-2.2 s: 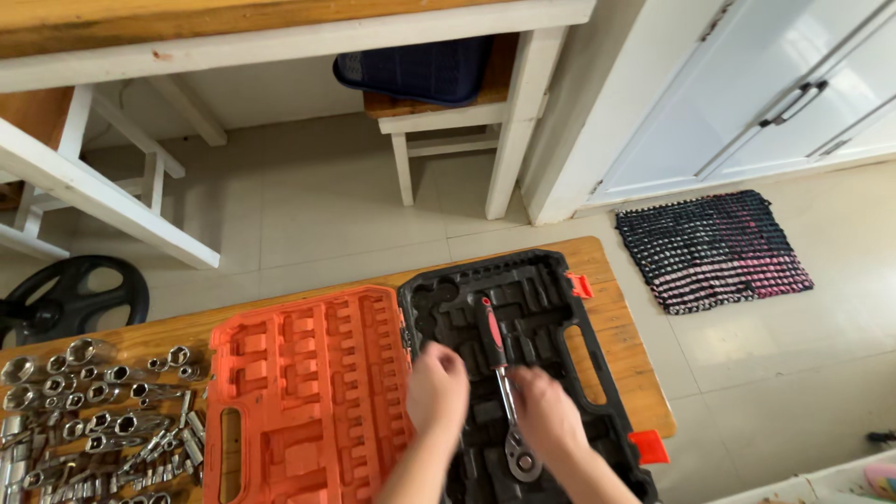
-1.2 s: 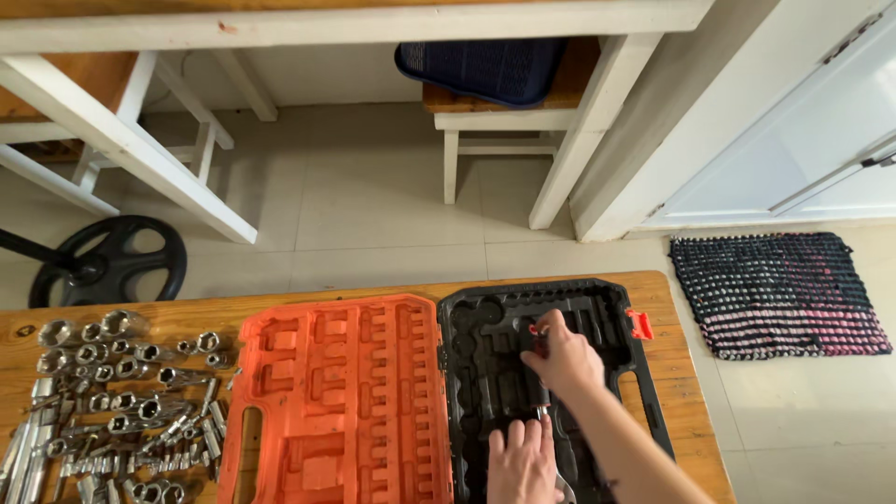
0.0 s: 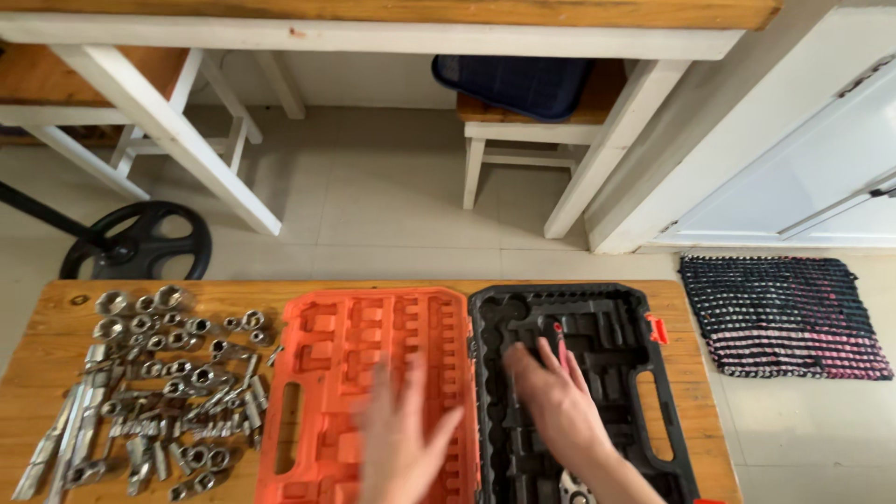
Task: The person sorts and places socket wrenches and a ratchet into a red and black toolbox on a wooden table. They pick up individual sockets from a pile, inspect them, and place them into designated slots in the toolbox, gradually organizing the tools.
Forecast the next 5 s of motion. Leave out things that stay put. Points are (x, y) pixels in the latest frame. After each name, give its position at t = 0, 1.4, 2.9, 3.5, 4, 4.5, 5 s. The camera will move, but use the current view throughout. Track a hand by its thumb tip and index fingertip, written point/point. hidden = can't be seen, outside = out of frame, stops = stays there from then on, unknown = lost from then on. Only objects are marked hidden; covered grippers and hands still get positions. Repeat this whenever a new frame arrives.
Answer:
large chrome socket: (111, 304) (111, 304) (111, 304) (111, 304) (139, 312) (134, 335) (158, 372)
large chrome socket: (109, 330) (109, 330) (109, 330) (109, 330) (144, 338) (136, 369) (148, 415)
left hand: (453, 416)/(412, 354) (447, 412)/(451, 376) (116, 479)/(90, 434) (115, 364)/(115, 337) (136, 340)/(153, 327) (126, 372)/(133, 351) (162, 408)/(180, 383)
right hand: (547, 370)/(553, 333) (469, 384)/(445, 381) (239, 450)/(233, 415) (175, 354)/(172, 336) (173, 351)/(164, 334) (169, 348)/(163, 333) (200, 355)/(196, 353)

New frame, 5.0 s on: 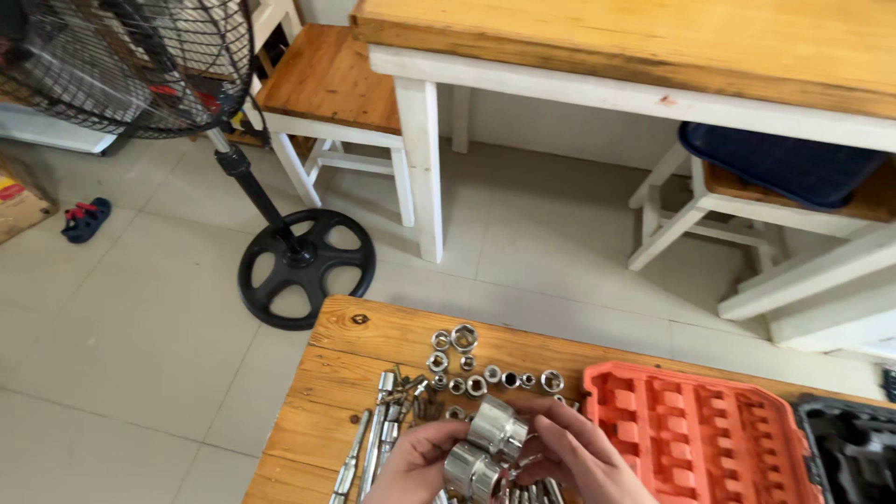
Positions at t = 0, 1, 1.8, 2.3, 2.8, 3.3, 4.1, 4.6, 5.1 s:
large chrome socket: (497, 427) outside outside outside outside (866, 431) stops
large chrome socket: (473, 470) outside outside outside outside outside outside outside outside
left hand: (468, 460)/(483, 434) outside outside outside outside outside outside (779, 458)/(809, 429) (772, 442)/(788, 444)
right hand: (548, 420)/(522, 411) outside outside outside (887, 459)/outside (845, 445)/(857, 446) outside/(812, 500) outside/(805, 489) outside/(772, 497)

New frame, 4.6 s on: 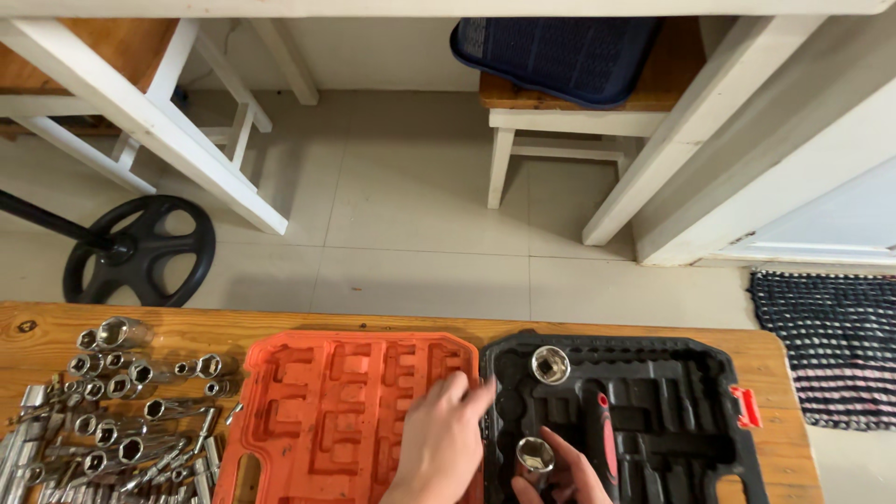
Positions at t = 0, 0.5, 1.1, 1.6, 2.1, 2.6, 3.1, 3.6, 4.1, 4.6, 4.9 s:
large chrome socket: (533, 459) (529, 457) (547, 449) (556, 426) (543, 423) (538, 425) (556, 447) (545, 460) (508, 417) (548, 430) (555, 436)
left hand: (467, 412)/(495, 375) (461, 395)/(472, 396) (467, 384)/(485, 353) (481, 414)/(479, 378) (529, 452)/(512, 410) (522, 456)/(500, 423) (483, 450)/(463, 417) (459, 443)/(457, 441) (442, 476)/(438, 462) (515, 452)/(495, 401) (510, 444)/(504, 435)
right hand: (515, 475)/(548, 428) (507, 467)/(543, 436) (529, 463)/(546, 440) (564, 440)/(578, 409) (594, 430)/(568, 423) (599, 437)/(573, 413) (594, 449)/(577, 434) (572, 459)/(555, 448) (508, 429)/(514, 421) (546, 439)/(550, 431) (549, 447)/(549, 436)

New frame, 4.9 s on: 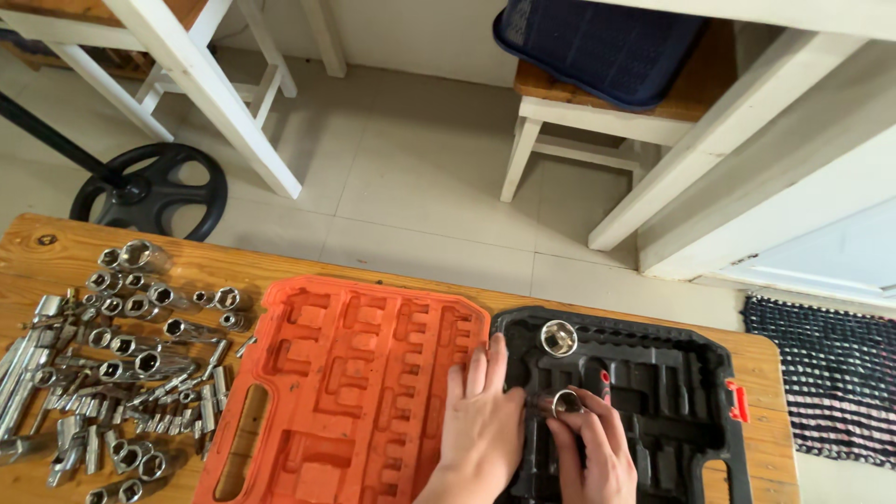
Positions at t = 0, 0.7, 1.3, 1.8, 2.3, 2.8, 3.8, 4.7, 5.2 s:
large chrome socket: (567, 406) (526, 375) (538, 376) stops
large chrome socket: (137, 255) (137, 255) (137, 255) (137, 255) (137, 255) (161, 263) (236, 296) (501, 491) (578, 503)
small chrome socket: (109, 258) (109, 258) (109, 258) (109, 258) (109, 258) (147, 268) (153, 310) (390, 479) (492, 494)
medium chrome socket: (99, 281) (99, 281) (99, 281) (99, 281) (99, 281) (145, 293) (164, 335) outside outside
left hand: (513, 416)/(507, 407) (431, 467)/(431, 422) (399, 476)/(399, 445) (292, 456)/(287, 414) (108, 355)/(120, 327) (160, 308)/(170, 280) (159, 341)/(190, 329) (349, 501)/(407, 460) outside/(495, 484)
right hand: (555, 421)/(556, 410) (518, 394)/(526, 385) (499, 412)/(514, 404) (323, 414)/(318, 400) (161, 314)/(148, 304) (199, 282)/(180, 269) (267, 302)/(270, 297) (543, 492)/(519, 453) (610, 483)/(568, 469)

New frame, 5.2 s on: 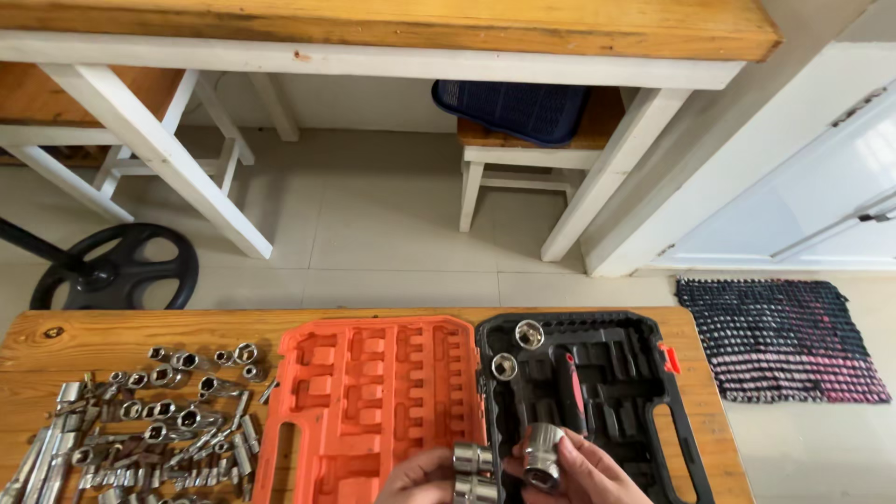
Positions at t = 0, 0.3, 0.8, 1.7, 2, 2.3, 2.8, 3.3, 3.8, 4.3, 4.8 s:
large chrome socket: (543, 455) (535, 412) (548, 421) hidden hidden hidden hidden hidden (508, 327) stops
small chrome socket: (473, 458) (477, 455) (466, 441) (457, 424) (460, 421) (459, 427) (458, 427) (455, 427) (457, 431) (457, 433) (477, 440)
medium chrome socket: (476, 490) (482, 479) (467, 463) (460, 452) (463, 451) (464, 456) (463, 457) (459, 457) (461, 461) (462, 463) (477, 469)
left hand: (450, 484)/(478, 457) (461, 476)/(478, 454) (444, 465)/(462, 443) (433, 457)/(455, 433) (442, 453)/(460, 429) (442, 459)/(461, 434) (442, 459)/(459, 434) (439, 458)/(457, 432) (438, 463)/(458, 436) (439, 467)/(458, 438) (455, 472)/(480, 446)
right hand: (567, 436)/(535, 434) (548, 412)/(541, 414) (564, 404)/(551, 396) (505, 373)/(489, 333) (500, 381)/(486, 341) (514, 386)/(514, 348) (503, 373)/(483, 331) (513, 370)/(513, 323) (497, 341)/(495, 311) (498, 338)/(495, 318) (497, 414)/(480, 393)

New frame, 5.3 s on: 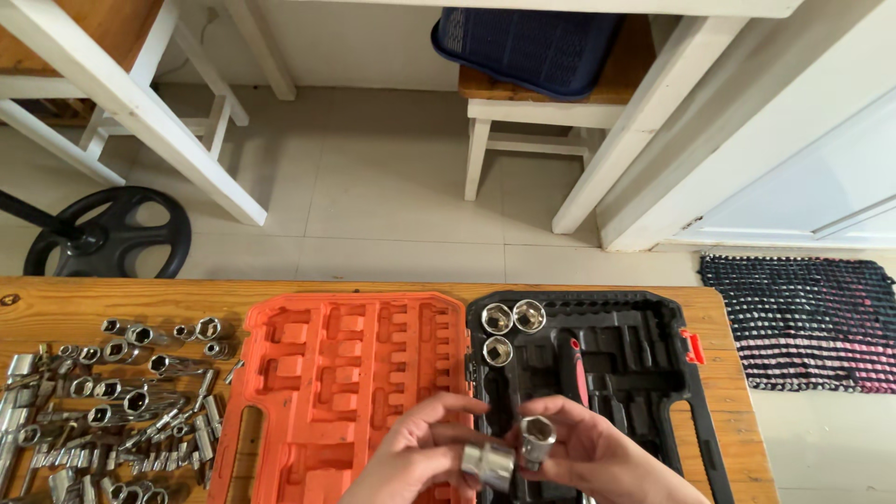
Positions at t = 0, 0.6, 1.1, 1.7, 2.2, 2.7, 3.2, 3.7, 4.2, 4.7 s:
small chrome socket: (536, 440) (560, 436) (556, 433) (524, 468) (546, 474) outside (548, 440) (531, 482) outside outside
medium chrome socket: (489, 465) (491, 438) (478, 447) (442, 462) (430, 463) (416, 465) (407, 459) (403, 468) (404, 472) (423, 468)
left hand: (465, 458)/(481, 418) (472, 437)/(494, 410) (451, 449)/(482, 423) (412, 450)/(449, 439) (397, 445)/(425, 438) (388, 440)/(424, 445) (377, 435)/(412, 437) (375, 440)/(413, 444) (376, 441)/(416, 439) (397, 438)/(427, 448)
right hand: (538, 471)/(517, 414) (572, 459)/(541, 400) (562, 457)/(543, 402) (530, 494)/(524, 453) (554, 498)/(550, 456) outside (556, 467)/(552, 434) (530, 503)/(520, 473) outside/(502, 490) outside/(495, 489)

